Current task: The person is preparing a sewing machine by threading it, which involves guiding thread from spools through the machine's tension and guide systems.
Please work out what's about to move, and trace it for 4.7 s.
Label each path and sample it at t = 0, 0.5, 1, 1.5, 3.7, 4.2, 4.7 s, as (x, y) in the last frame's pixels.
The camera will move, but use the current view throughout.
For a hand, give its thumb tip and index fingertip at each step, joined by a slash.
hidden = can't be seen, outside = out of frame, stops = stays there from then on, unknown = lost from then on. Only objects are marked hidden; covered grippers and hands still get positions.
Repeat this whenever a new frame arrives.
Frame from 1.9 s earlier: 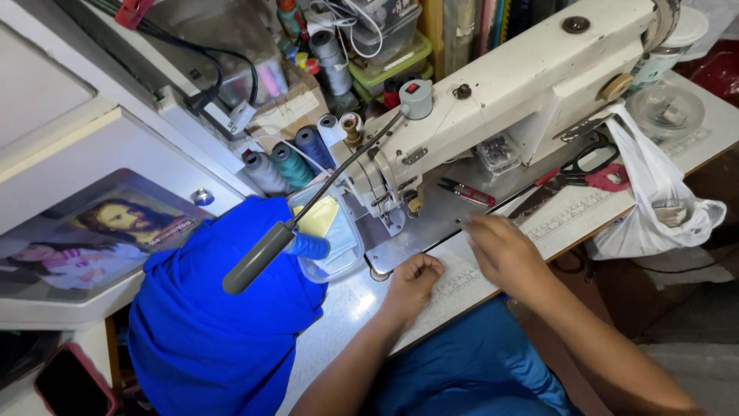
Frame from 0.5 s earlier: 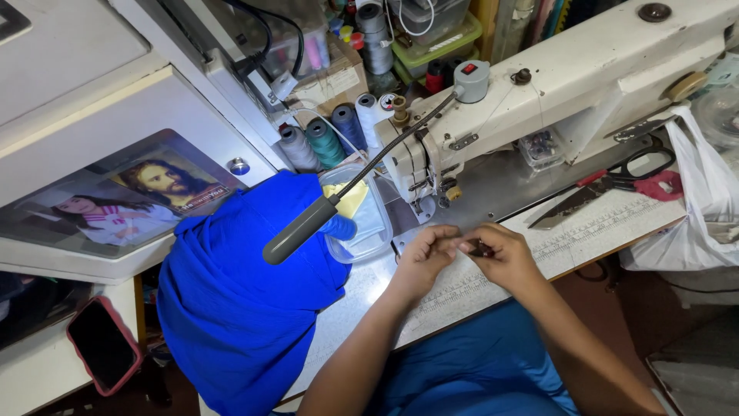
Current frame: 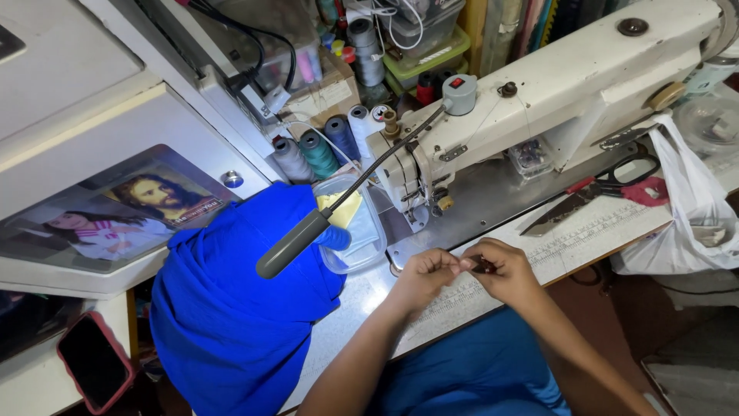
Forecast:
red thread snips: (479, 265) (489, 247) (476, 238) (478, 237) (489, 241) stops
left hand: (460, 268)/(462, 266) (447, 267)/(455, 266) (453, 283)/(455, 281) (301, 351)/(279, 337) unknown
right hand: (460, 258)/(460, 259) (476, 250)/(477, 239) (483, 247)/(477, 235) (482, 252)/(475, 239) (566, 238)/(566, 225) outside (695, 157)/(709, 116)

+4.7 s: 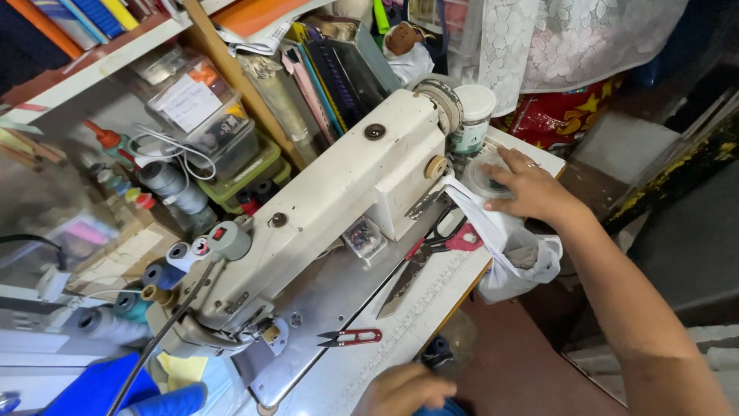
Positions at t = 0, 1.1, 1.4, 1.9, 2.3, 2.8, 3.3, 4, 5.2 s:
round clear plastic container: (490, 180) (499, 190) (497, 188) (502, 190) (507, 194) (511, 188) (507, 182) stops
round clear lid: (491, 177) (502, 186) (499, 184) (504, 187) (509, 189) (523, 171) (530, 170) (523, 171) (478, 201)
small needle packet: hidden hidden hidden hidden hidden hidden hidden (498, 170) outside
left hand: outside/(461, 381) (519, 207)/(462, 172) (518, 207)/(461, 170) (534, 216)/(468, 169) (534, 212)/(470, 168) (521, 192)/(503, 169) (524, 183)/(513, 183) (509, 171)/(503, 170) outside
right hand: (484, 208)/(483, 171) (481, 171)/(479, 171) (487, 188)/(484, 166) (495, 176)/(488, 159) (487, 189)/(488, 185) (519, 151)/(511, 157) (517, 150)/(519, 152) (501, 156)/(505, 154) (351, 392)/(343, 388)

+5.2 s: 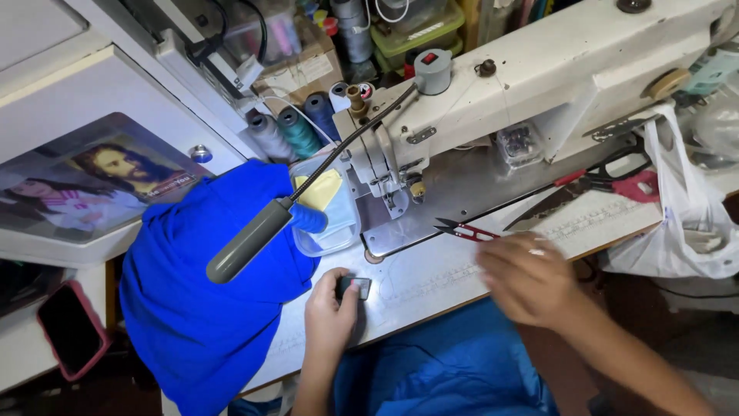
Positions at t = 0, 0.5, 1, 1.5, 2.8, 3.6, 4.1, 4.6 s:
round clear plastic container: (718, 133) (718, 133) (718, 133) (731, 132) (511, 275) outside outside outside
round clear lid: (722, 127) (722, 127) (722, 127) outside (517, 277) outside outside outside
square plastic tub of safety pins: outside outside outside outside outside outside outside (682, 0)
left hand: (354, 286)/(350, 273) (346, 254)/(338, 244) (340, 254)/(332, 246) (364, 277)/(356, 267) (523, 304)/(460, 247) (547, 281)/(542, 221) (527, 257)/(530, 223) (529, 248)/(527, 226)
right hand: (491, 270)/(485, 263) (487, 183)/(501, 169) (484, 249)/(477, 208) (701, 158)/outside (547, 307)/(569, 244) outside outside (707, 12)/(715, 11)

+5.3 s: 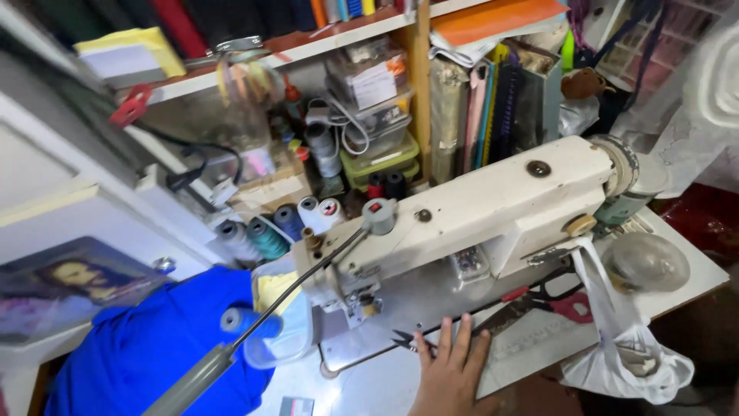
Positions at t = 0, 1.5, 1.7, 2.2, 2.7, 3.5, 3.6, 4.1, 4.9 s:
round clear lid: (649, 261) (649, 261) (649, 261) (649, 261) (649, 261) (649, 261) (649, 261) (649, 261) (665, 256)
square plastic tub of safety pins: (714, 87) (346, 408) (360, 409) outside outside outside outside outside outside
square translucent lid: (718, 79) (366, 410) outside outside outside outside outside outside outside
left hand: (504, 399)/(487, 333) outside/(313, 386) outside/(311, 393) outside/(321, 400) outside/(338, 385) outside/(333, 415) outside outside outside
right hand: (695, 148)/(678, 145) (374, 356)/(375, 359) (432, 371)/(428, 380) (331, 381)/(348, 379) (306, 363)/(331, 359) (326, 375)/(352, 369) (329, 381)/(355, 375) (313, 386)/(339, 380) (646, 280)/(678, 257)

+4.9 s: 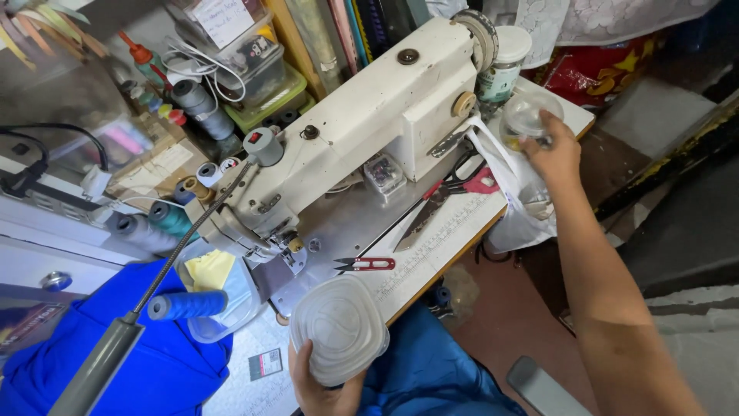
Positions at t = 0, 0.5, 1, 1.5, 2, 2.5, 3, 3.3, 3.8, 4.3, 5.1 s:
round clear plastic container: (529, 121) (606, 101) (587, 82) (575, 73) (564, 90) (552, 89) (552, 89) hidden hidden hidden hidden
round clear lid: (532, 114) (628, 89) (593, 72) (587, 62) (570, 78) (554, 79) (554, 79) hidden hidden hidden hidden
square plastic tub of safety pins: (338, 333) (484, 237) (544, 118) (542, 118) (537, 123) (532, 122) (532, 122) (532, 122) hidden hidden hidden
square translucent lid: (337, 327) (484, 232) (545, 113) (544, 112) (539, 117) (535, 116) (535, 116) (535, 116) hidden hidden hidden
small red-handled screwdriver: (433, 191) (433, 191) (433, 191) (433, 191) (433, 191) hidden hidden hidden (325, 331) hidden hidden
large black and red scissors: (445, 191) (445, 191) (445, 191) (445, 191) (445, 191) (445, 191) (454, 179) (452, 174) (445, 193) stops
left hand: (372, 358)/(310, 340) (497, 278)/(453, 228) (578, 145)/(537, 114) (571, 146)/(538, 120) (550, 150)/(544, 126) (444, 191)/(450, 188) (444, 177)/(443, 174) (470, 203)/(466, 211) (322, 352)/(314, 348) (235, 312)/(238, 309) (256, 313)/(256, 310)
right hand: (523, 140)/(542, 112) (629, 131)/(653, 85) (585, 102)/(611, 66) (588, 92)/(604, 64) (574, 105)/(587, 76) (506, 174)/(513, 167) (456, 203)/(451, 186) (462, 204)/(459, 191) (332, 314)/(325, 321) (327, 272)/(326, 259) (331, 264)/(332, 259)

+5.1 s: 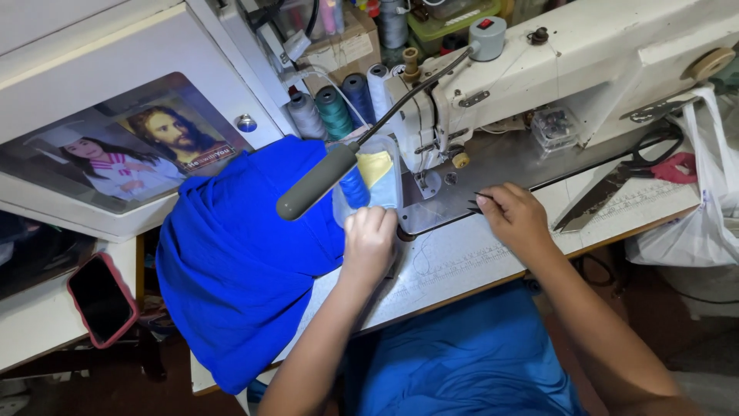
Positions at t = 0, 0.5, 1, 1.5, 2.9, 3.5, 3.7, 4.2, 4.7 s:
clear tub with yellow and blue cloths: (369, 183) (367, 172) (363, 178) (524, 253) hidden hidden hidden hidden hidden
bright blue thread spool: (352, 185) (352, 185) (331, 192) (306, 200) (323, 161) stops
left hand: (390, 221)/(392, 218) (367, 216)/(364, 213) (309, 196)/(303, 182) (298, 207)/(284, 180) (244, 195)/(257, 158) (356, 169)/(335, 153) (353, 166)/(333, 152) (374, 227)/(365, 224) (425, 178)/(415, 178)
right hand: (480, 199)/(480, 196) (484, 203)/(484, 201) (358, 227)/(354, 214) (630, 205)/(608, 205) (480, 46)/(481, 45) (447, 186)/(446, 183) (445, 178)/(457, 174) (445, 175)/(452, 153) (441, 171)/(451, 154)

